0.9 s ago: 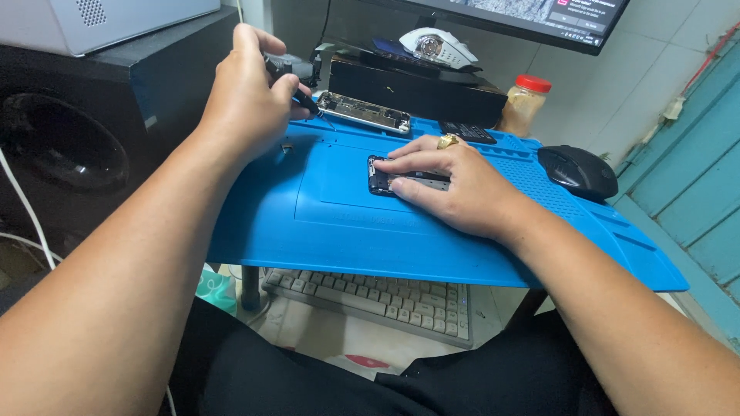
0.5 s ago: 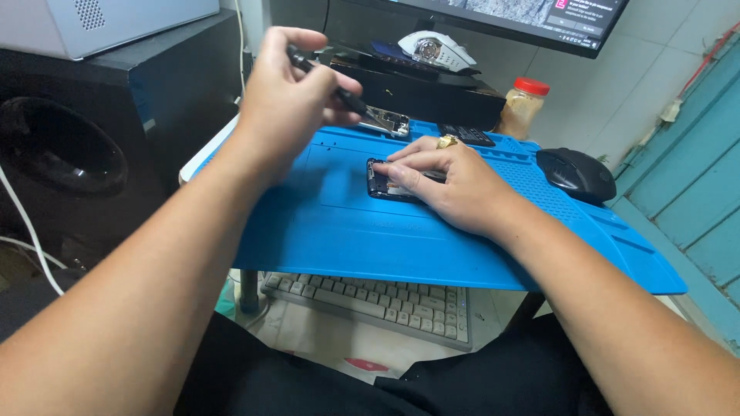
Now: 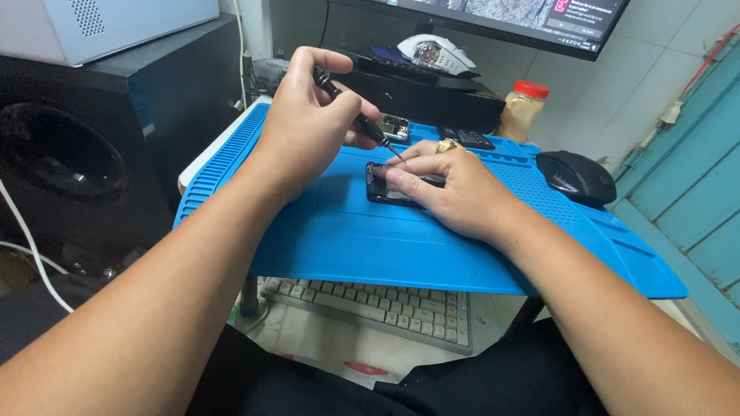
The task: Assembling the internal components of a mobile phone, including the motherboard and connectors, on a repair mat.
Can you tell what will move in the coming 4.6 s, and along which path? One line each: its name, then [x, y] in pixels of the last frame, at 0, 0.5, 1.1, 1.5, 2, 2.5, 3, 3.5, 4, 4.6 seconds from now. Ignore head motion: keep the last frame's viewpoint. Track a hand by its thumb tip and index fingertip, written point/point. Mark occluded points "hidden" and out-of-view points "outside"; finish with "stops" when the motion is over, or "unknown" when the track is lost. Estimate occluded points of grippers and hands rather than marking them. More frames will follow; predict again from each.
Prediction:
black precision screwdriver: [358, 117] [360, 118] [360, 118] [367, 112] [371, 109] [383, 105] [379, 115] [326, 80] [364, 102] [369, 100]
left hand: [353, 100]/[351, 70] [358, 101]/[356, 73] [360, 103]/[357, 74] [373, 98]/[361, 55] [375, 94]/[368, 51] [393, 97]/[393, 38] [385, 101]/[374, 28] [341, 59]/[311, 12] [379, 87]/[358, 36] [387, 86]/[371, 37]
right hand: [390, 178]/[378, 185] [393, 173]/[373, 176] [394, 173]/[372, 174] [394, 173]/[373, 173] [394, 173]/[373, 176] [393, 171]/[372, 174] [388, 184]/[376, 183] [388, 188]/[373, 177] stops

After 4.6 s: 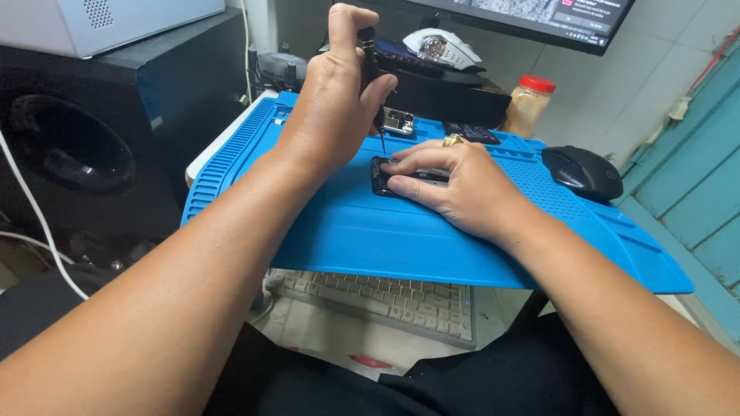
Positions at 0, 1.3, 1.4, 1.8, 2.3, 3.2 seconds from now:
black precision screwdriver: [375, 92] [402, 103] stops
left hand: [392, 77]/[377, 28] [413, 92]/[428, 42] [413, 87]/[427, 43] [408, 71]/[425, 44] [406, 72]/[424, 41] [407, 81]/[420, 41]

